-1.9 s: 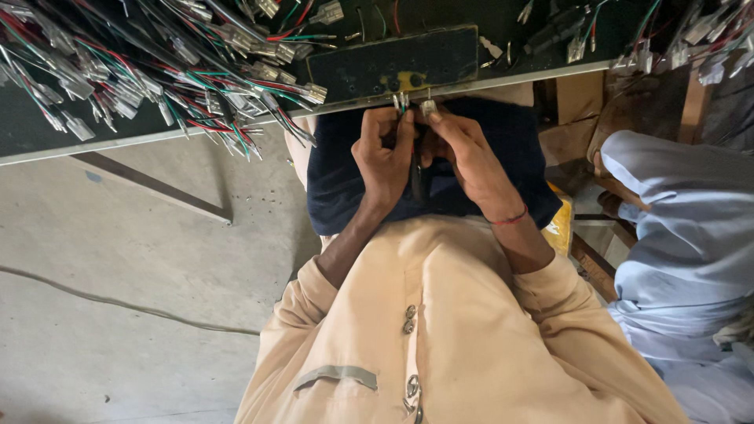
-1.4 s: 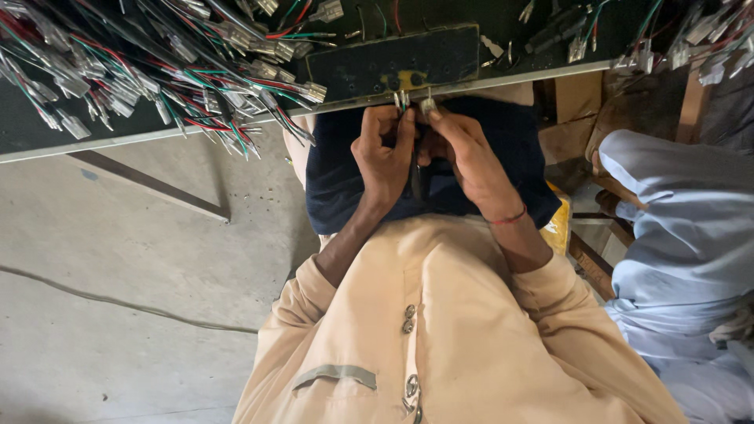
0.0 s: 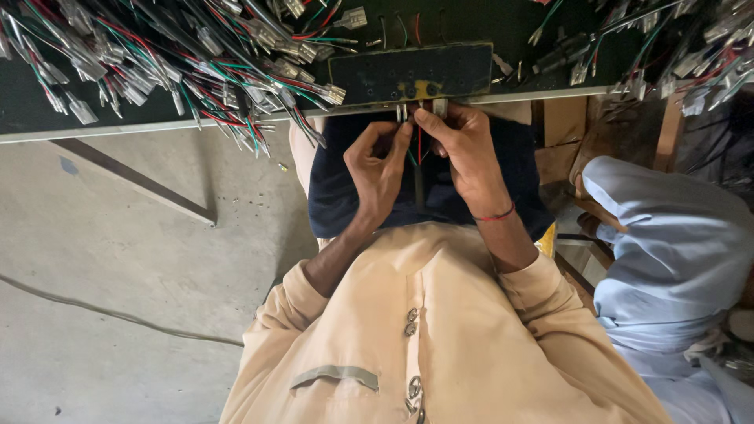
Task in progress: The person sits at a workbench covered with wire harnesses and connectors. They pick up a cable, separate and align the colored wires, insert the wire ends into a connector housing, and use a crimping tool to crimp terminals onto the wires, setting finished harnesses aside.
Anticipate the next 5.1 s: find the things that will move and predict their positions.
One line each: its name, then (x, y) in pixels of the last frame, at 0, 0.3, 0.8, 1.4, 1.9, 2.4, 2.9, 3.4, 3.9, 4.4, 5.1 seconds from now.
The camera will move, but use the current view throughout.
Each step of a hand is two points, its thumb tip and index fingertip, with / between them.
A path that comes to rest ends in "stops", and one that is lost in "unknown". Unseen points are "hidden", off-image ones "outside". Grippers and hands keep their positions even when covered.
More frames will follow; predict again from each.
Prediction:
black wire harness with key switch: (419, 183) (419, 183) (416, 186) (416, 186) (407, 185) (411, 183) (410, 188) (438, 177) (412, 174) (410, 173) (415, 182)
left hand: (408, 120)/(404, 128) (406, 121)/(400, 128) (404, 125)/(398, 127) (401, 126)/(394, 127) (394, 115)/(395, 117) (390, 116)/(393, 125) (388, 106)/(393, 115) (408, 146)/(398, 117) (489, 172)/(475, 159) (479, 165)/(484, 148) (489, 177)/(485, 164)
right hand: (413, 104)/(409, 104) (412, 105)/(408, 102) (411, 105)/(407, 107) (409, 105)/(404, 105) (398, 116)/(396, 111) (395, 115)/(395, 106) (401, 150)/(378, 128) (483, 171)/(480, 151) (520, 171)/(522, 155) (521, 169)/(517, 165) (516, 176)/(513, 171)

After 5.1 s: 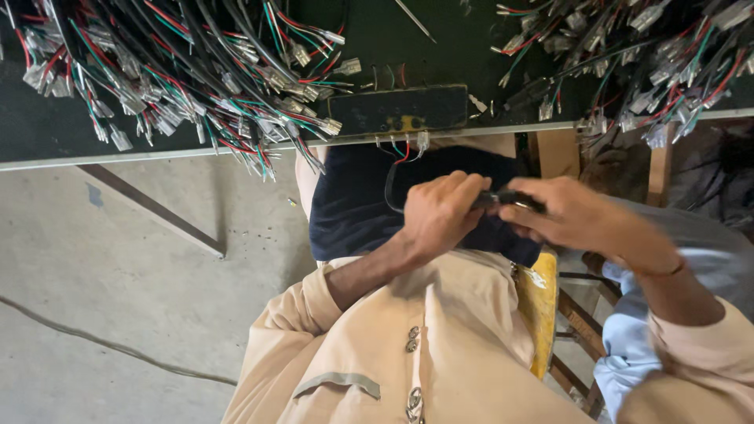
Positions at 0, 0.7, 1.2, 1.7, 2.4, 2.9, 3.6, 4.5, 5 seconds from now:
black wire harness with key switch: (412, 212) (394, 207) (394, 215) (392, 215) (389, 197) (388, 195) (394, 201) (391, 207) (390, 201)
left hand: (482, 207)/(477, 194) (462, 232)/(456, 220) (459, 250)/(455, 234) (457, 242)/(456, 225) (456, 216)/(447, 210) (456, 211)/(443, 204) (465, 213)/(459, 202) (461, 221)/(452, 215) (460, 217)/(454, 206)
right hand: (508, 206)/(506, 203) (419, 121)/(405, 132) (409, 136)/(403, 142) (407, 138)/(404, 146) (405, 135)/(407, 147) (448, 140)/(443, 139) (477, 201)/(481, 188) (401, 136)/(397, 132) (405, 132)/(399, 128)

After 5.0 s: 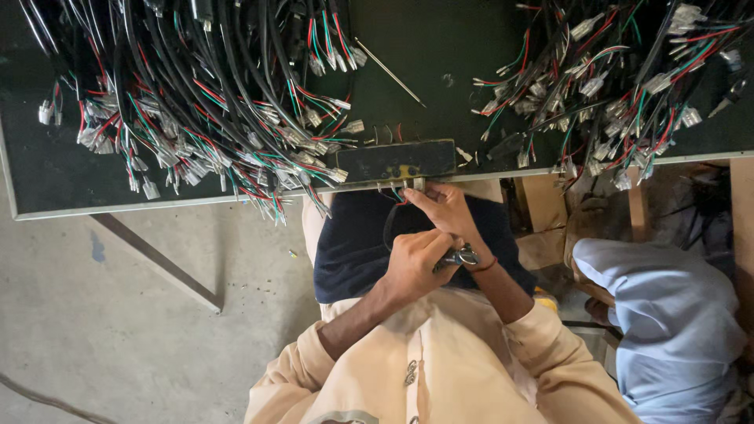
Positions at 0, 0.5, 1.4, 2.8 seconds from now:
black wire harness with key switch: (391, 245) (393, 242) (430, 252) (439, 245)
left hand: (457, 259)/(451, 248) (459, 255)/(455, 239) (415, 196)/(406, 199) (420, 210)/(404, 223)
right hand: (403, 183)/(397, 180) (478, 264)/(471, 227) (482, 254)/(492, 242) (479, 245)/(486, 235)

